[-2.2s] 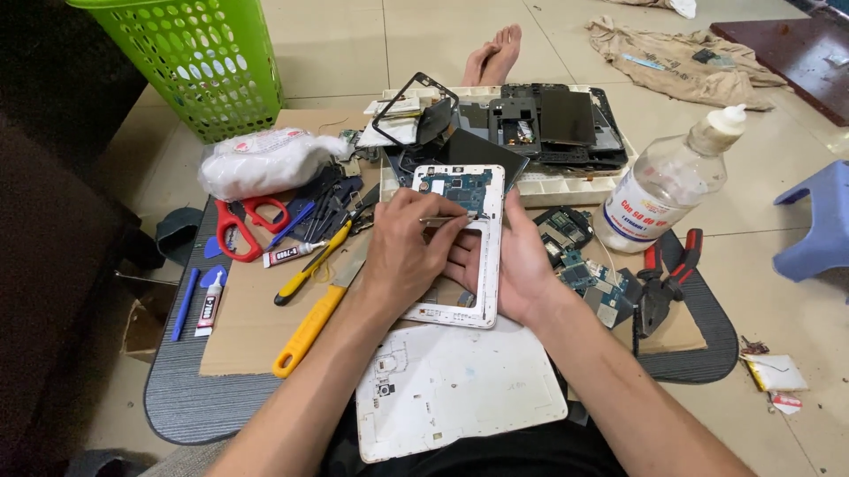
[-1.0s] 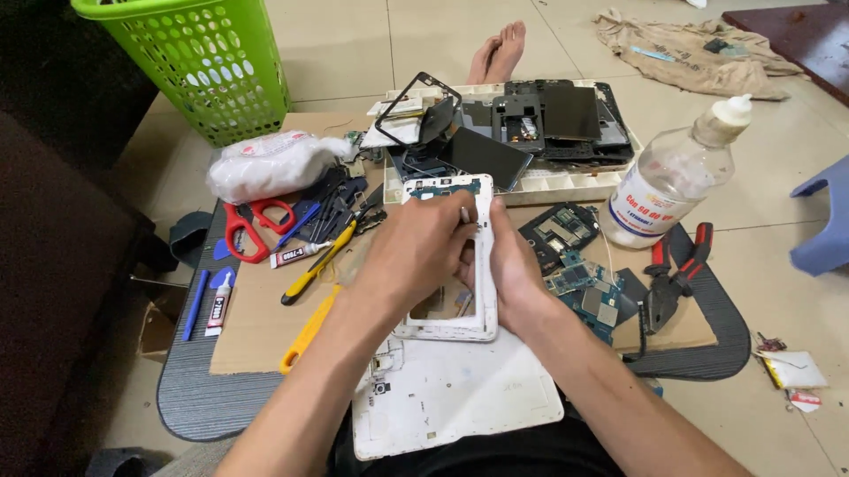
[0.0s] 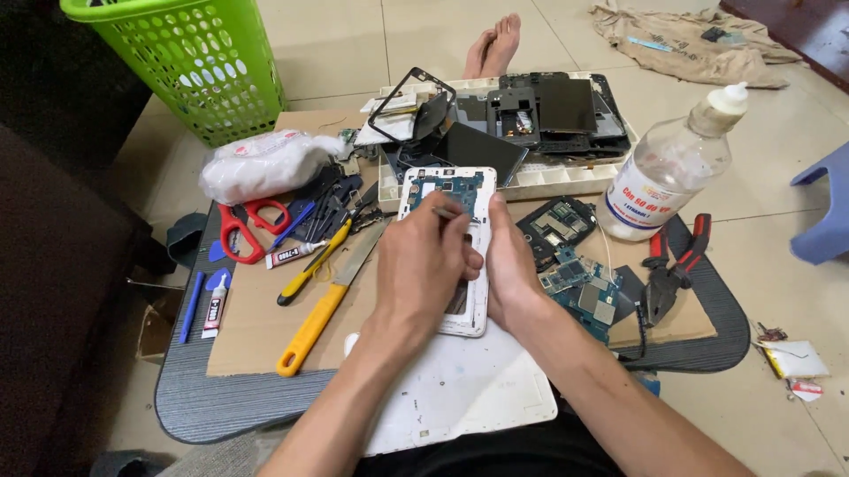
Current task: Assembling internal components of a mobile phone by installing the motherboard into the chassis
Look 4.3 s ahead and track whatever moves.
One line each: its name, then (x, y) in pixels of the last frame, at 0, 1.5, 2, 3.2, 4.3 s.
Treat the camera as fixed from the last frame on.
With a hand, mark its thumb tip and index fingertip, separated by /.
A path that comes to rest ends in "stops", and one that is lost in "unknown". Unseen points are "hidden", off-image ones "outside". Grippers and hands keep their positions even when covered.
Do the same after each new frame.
metal tweezers: (451, 216) (380, 200) (369, 205) (395, 209) (399, 212)
left hand: (464, 222)/(468, 217) (397, 210)/(396, 201) (388, 215)/(383, 203) (424, 212)/(423, 210) (429, 220)/(427, 212)
right hand: (486, 188)/(480, 213) (495, 195)/(457, 210) (467, 208)/(458, 201) (437, 223)/(453, 205) (449, 221)/(454, 208)

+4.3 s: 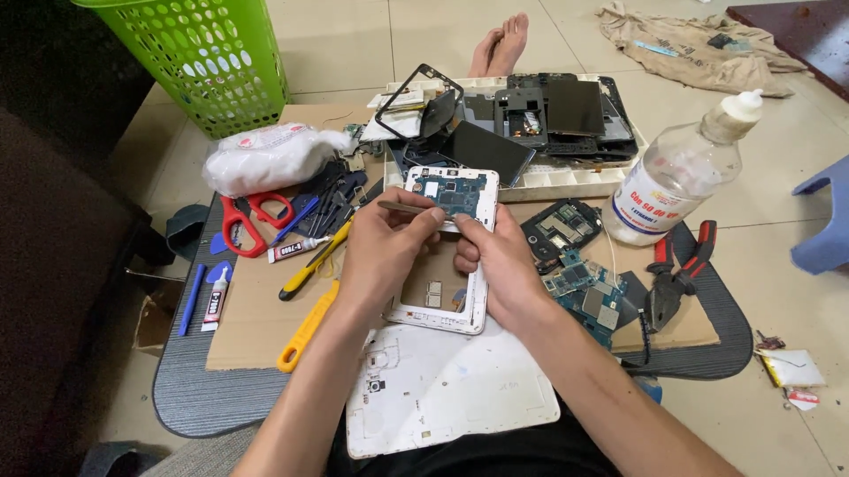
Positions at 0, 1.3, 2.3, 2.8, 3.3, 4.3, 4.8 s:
left hand: (437, 217)/(435, 208) (419, 217)/(424, 212) (421, 216)/(422, 214) (431, 220)/(433, 219) (422, 206)/(417, 201) (421, 209)/(419, 210) (417, 204)/(412, 203)
right hand: (457, 218)/(462, 205) (483, 207)/(470, 201) (480, 210)/(458, 209) stops

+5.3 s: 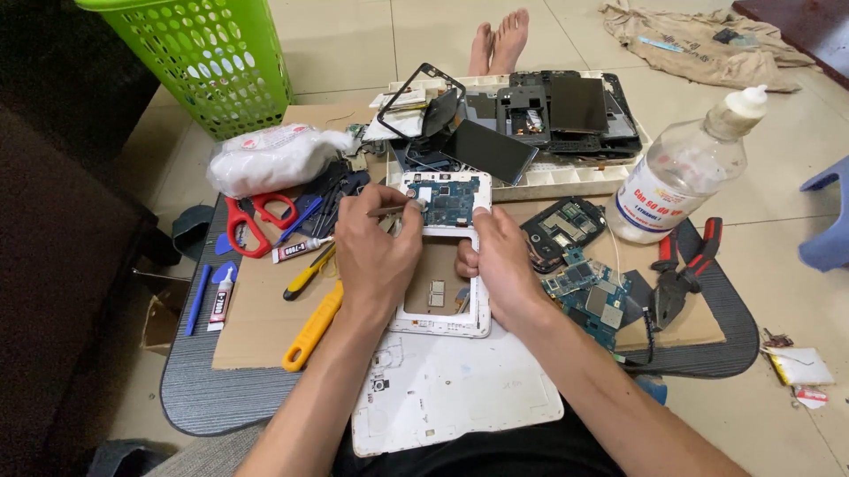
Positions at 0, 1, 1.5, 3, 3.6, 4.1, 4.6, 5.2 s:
metal tweezers: (390, 209) (415, 216) (400, 209) (422, 219) (427, 223) (420, 213) (422, 222) (412, 217)
left hand: (413, 206)/(407, 204) (435, 215)/(433, 212) (420, 207)/(418, 205) (441, 217)/(440, 211) (445, 224)/(454, 209) (442, 211)/(436, 206) (445, 218)/(443, 213) (431, 216)/(431, 215)
right hand: (480, 213)/(464, 209) (480, 211)/(459, 208) (481, 212)/(460, 209) (459, 218)/(457, 215) (463, 213)/(455, 215) (468, 213)/(463, 213) stops

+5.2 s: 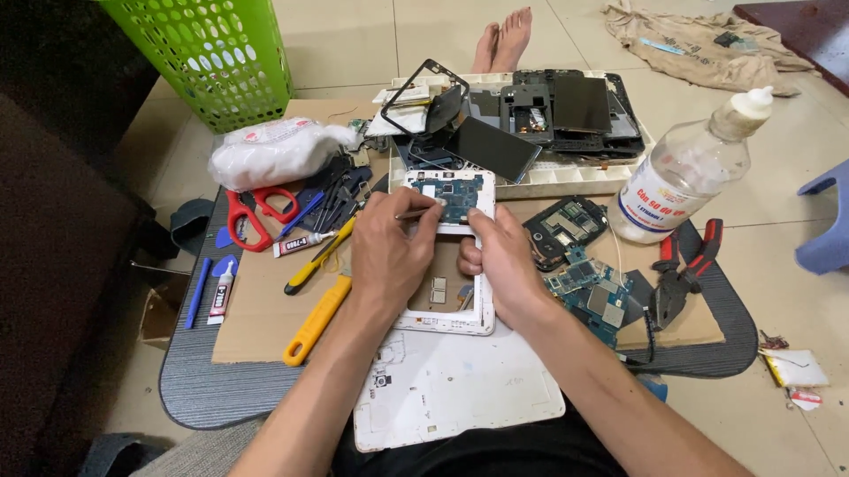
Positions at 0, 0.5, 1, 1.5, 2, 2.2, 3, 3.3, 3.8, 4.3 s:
metal tweezers: (415, 213) (401, 207) (406, 206) (404, 209) (406, 212) (407, 212) (411, 209) (406, 206) stops
left hand: (434, 212)/(434, 211) (422, 205)/(422, 205) (428, 199)/(425, 196) (423, 204)/(422, 200) (425, 202)/(423, 203) (424, 201)/(426, 201) (429, 200)/(430, 200) (427, 195)/(424, 198) (415, 189)/(418, 188) (423, 199)/(424, 200)

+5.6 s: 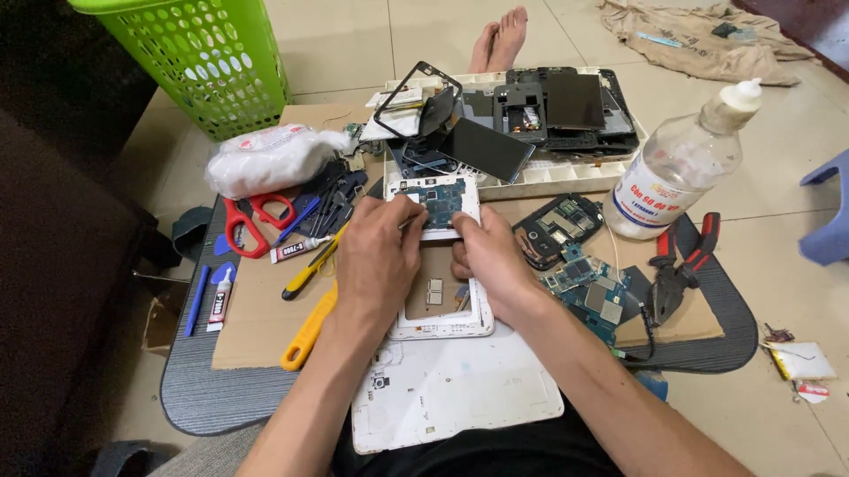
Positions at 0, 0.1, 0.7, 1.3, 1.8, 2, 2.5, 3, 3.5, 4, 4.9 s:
metal tweezers: (407, 221) (407, 217) (404, 191) (385, 201) (385, 205) (390, 193) (394, 197) (392, 199) (397, 205) (374, 196) (382, 200)
left hand: (418, 217)/(422, 217) (412, 209)/(418, 212) (419, 199)/(423, 194) (402, 207)/(406, 201) (406, 208)/(408, 201) (415, 197)/(416, 192) (419, 195)/(420, 190) (417, 196)/(419, 192) (420, 199)/(420, 198) (404, 188)/(402, 191) (415, 195)/(415, 194)
right hand: (457, 218)/(448, 218) (458, 219)/(447, 219) (458, 220)/(451, 220) (457, 218)/(451, 218) (455, 218)/(448, 220) (454, 218)/(446, 221) (454, 218)/(445, 220) (454, 219)/(446, 222) (453, 219)/(445, 221) (444, 190)/(454, 193) (456, 210)/(457, 204)

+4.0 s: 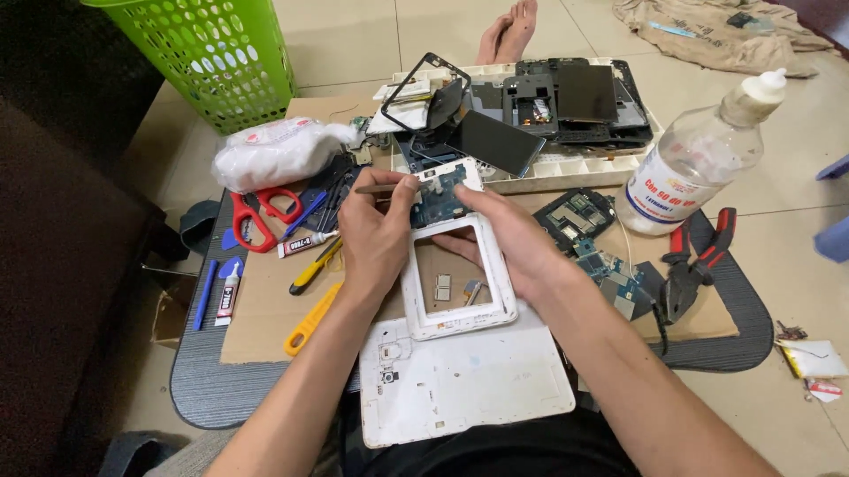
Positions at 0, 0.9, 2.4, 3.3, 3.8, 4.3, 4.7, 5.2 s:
white phone chassis with blue motherboard: (450, 244) (457, 254) (454, 260) stops
metal tweezers: (381, 188) (389, 192) (412, 168) (421, 182) (428, 181) (428, 181) (424, 183) (419, 194)
left hand: (411, 180)/(409, 183) (422, 186)/(423, 186) (430, 166)/(431, 166) (449, 195)/(444, 193) (448, 189)/(448, 187) (452, 189)/(453, 186) (449, 189)/(448, 186) (438, 197)/(438, 193)
right hand: (452, 181)/(462, 185) (464, 202)/(465, 197) (490, 185)/(475, 198) (482, 179)/(474, 194) (483, 180)/(474, 195) (475, 177)/(463, 194) stops

